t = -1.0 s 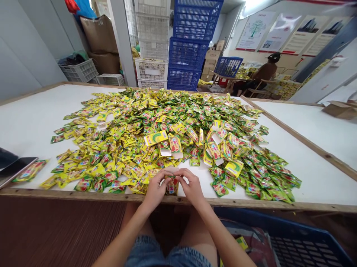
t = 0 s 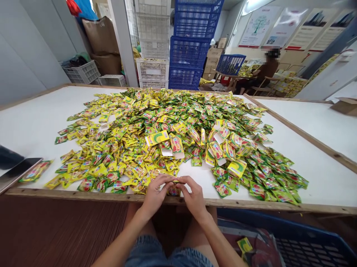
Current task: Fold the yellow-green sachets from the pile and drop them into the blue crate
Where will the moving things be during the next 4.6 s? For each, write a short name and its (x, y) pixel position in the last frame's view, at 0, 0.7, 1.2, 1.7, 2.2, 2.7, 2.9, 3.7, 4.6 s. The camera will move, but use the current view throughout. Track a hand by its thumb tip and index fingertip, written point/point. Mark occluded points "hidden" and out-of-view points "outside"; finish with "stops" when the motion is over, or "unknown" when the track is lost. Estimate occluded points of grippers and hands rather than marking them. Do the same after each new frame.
small yellow-green carton: (166, 148) (168, 148) (189, 178) (146, 164) (129, 189) (142, 193) (142, 196) (159, 195) (173, 188)
bunch of yellow-green sachets: hidden hidden hidden hidden (168, 175) (164, 187) (164, 188) (178, 181) (175, 175)
left hand: (173, 186)/(176, 181) (166, 154)/(171, 150) (188, 182)/(187, 168) (150, 157)/(151, 151) (135, 176)/(136, 168) (150, 181)/(150, 176) (151, 183)/(151, 179) (169, 187)/(170, 179) (187, 188)/(185, 181)
right hand: (184, 185)/(180, 182) (191, 187)/(188, 185) (187, 185)/(190, 181) (174, 164)/(173, 156) (175, 172)/(170, 170) (167, 190)/(168, 182) (166, 193)/(168, 186) (176, 181)/(177, 175) (178, 174)/(174, 173)

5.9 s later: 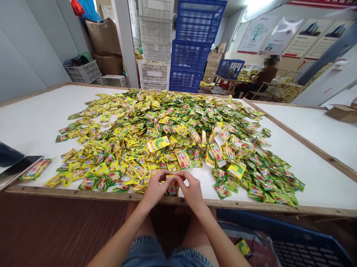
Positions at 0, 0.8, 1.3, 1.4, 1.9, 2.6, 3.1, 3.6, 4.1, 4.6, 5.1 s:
small yellow-green carton: (184, 159) (186, 161) (153, 160) (147, 170) (149, 177) (169, 186) (180, 185) (180, 186) (181, 187) (181, 186) (179, 182)
bunch of yellow-green sachets: hidden (197, 161) (195, 161) (196, 162) (168, 178) (183, 175) (182, 173) (179, 174) (181, 174) (180, 175) hidden
left hand: (173, 177)/(175, 174) (180, 165)/(193, 160) (162, 163)/(158, 157) (156, 169)/(154, 166) (158, 175)/(157, 172) (176, 182)/(174, 175) (190, 184)/(186, 180) (190, 182)/(188, 178) (192, 183)/(190, 177) (190, 182)/(187, 179) (183, 180)/(177, 169)
right hand: (178, 176)/(175, 176) (238, 207)/(234, 204) (198, 164)/(198, 158) (195, 166)/(198, 163) (168, 179)/(170, 176) (183, 173)/(181, 171) (184, 172)/(181, 172) (190, 178)/(182, 174) (191, 177)/(183, 172) (188, 176)/(178, 173) (187, 178)/(186, 173)

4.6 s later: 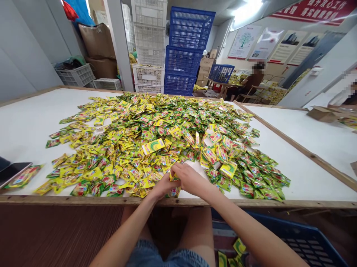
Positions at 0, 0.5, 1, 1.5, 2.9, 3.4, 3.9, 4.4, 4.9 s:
small yellow-green carton: (153, 146) (153, 146) (153, 146) (153, 146) (158, 178) (167, 169) (166, 179) (171, 182) (168, 180)
bunch of yellow-green sachets: hidden hidden hidden hidden (162, 160) (179, 166) (188, 168) (185, 175) (183, 174)
left hand: (183, 183)/(181, 180) (177, 181)/(171, 170) (171, 177)/(173, 174) (172, 175)/(172, 174) (162, 181)/(160, 181) (171, 173)/(170, 165) (171, 180)/(172, 177) (176, 184)/(177, 176) (173, 176)/(173, 172)
right hand: (181, 178)/(172, 174) (181, 179)/(180, 175) (179, 176)/(176, 172) (177, 175)/(175, 175) (164, 164)/(162, 158) (175, 165)/(176, 161) (189, 165)/(187, 167) (181, 182)/(182, 178) (185, 172)/(183, 173)

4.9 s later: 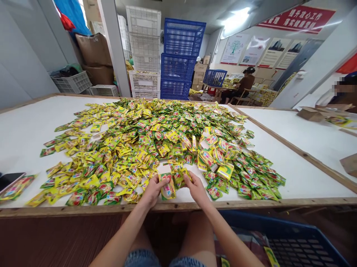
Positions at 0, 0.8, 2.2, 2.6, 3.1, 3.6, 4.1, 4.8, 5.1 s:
small yellow-green carton: (167, 184) (170, 186) (173, 191) (173, 191) (174, 188) (173, 189) (173, 190) hidden hidden
bunch of yellow-green sachets: (181, 177) (185, 176) (172, 174) (171, 180) hidden hidden hidden hidden hidden
left hand: (171, 180)/(171, 176) (174, 183)/(173, 177) (182, 187)/(179, 182) (181, 186)/(180, 182) (179, 186)/(174, 174) (174, 182)/(174, 175) (173, 180)/(174, 179) (179, 189)/(181, 188) (179, 197)/(182, 196)
right hand: (183, 176)/(181, 176) (184, 175)/(184, 173) (174, 176)/(173, 172) (172, 179)/(174, 179) (180, 183)/(181, 176) (180, 180)/(177, 177) (179, 179)/(177, 179) (224, 175)/(233, 169) (230, 173)/(233, 169)

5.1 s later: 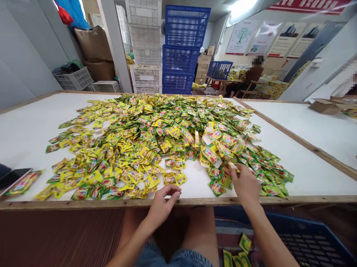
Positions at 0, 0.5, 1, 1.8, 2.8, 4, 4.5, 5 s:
small yellow-green carton: (233, 168) (156, 180) (151, 186) (165, 189) (170, 186) (173, 187) stops
bunch of yellow-green sachets: (175, 163) (175, 163) (169, 161) (178, 172) (169, 172) hidden hidden hidden
left hand: (181, 194)/(183, 193) (162, 173)/(162, 166) (157, 178)/(156, 172) (170, 180)/(173, 174) (182, 182)/(179, 178) (171, 179)/(172, 172) (173, 177)/(174, 176) (174, 176)/(175, 177)
right hand: (234, 169)/(237, 165) (185, 174)/(179, 167) (174, 162)/(169, 162) (177, 172)/(176, 170) (172, 170)/(172, 171) (180, 177)/(176, 174) (178, 176)/(176, 176) (179, 179)/(177, 177)

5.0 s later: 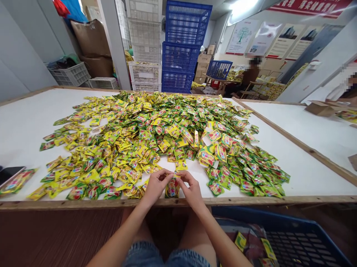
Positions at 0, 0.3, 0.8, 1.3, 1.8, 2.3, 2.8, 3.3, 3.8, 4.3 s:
small yellow-green carton: (172, 186) (172, 188) (244, 235) hidden hidden hidden hidden hidden hidden hidden
small yellow-green carton: (206, 156) (206, 156) (206, 156) (184, 169) (151, 185) (150, 186) (151, 187) (153, 189) (165, 184) (165, 185)
bunch of yellow-green sachets: hidden hidden hidden hidden hidden (182, 154) (182, 161) (183, 165) (183, 164) (185, 168)
left hand: (173, 177)/(174, 177) (172, 181)/(174, 178) (178, 186)/(179, 180) (164, 174)/(169, 174) (154, 178)/(159, 174) (153, 180)/(153, 176) (155, 181)/(154, 176) (157, 182)/(157, 176) (171, 177)/(171, 169) (172, 181)/(172, 174)
right hand: (178, 180)/(176, 177) (178, 181)/(175, 180) (231, 200)/(229, 196) (195, 174)/(185, 163) (189, 170)/(186, 168) (178, 154)/(184, 150) (180, 160)/(186, 160) (183, 161)/(185, 164) (182, 161)/(185, 166) (185, 166)/(184, 164)

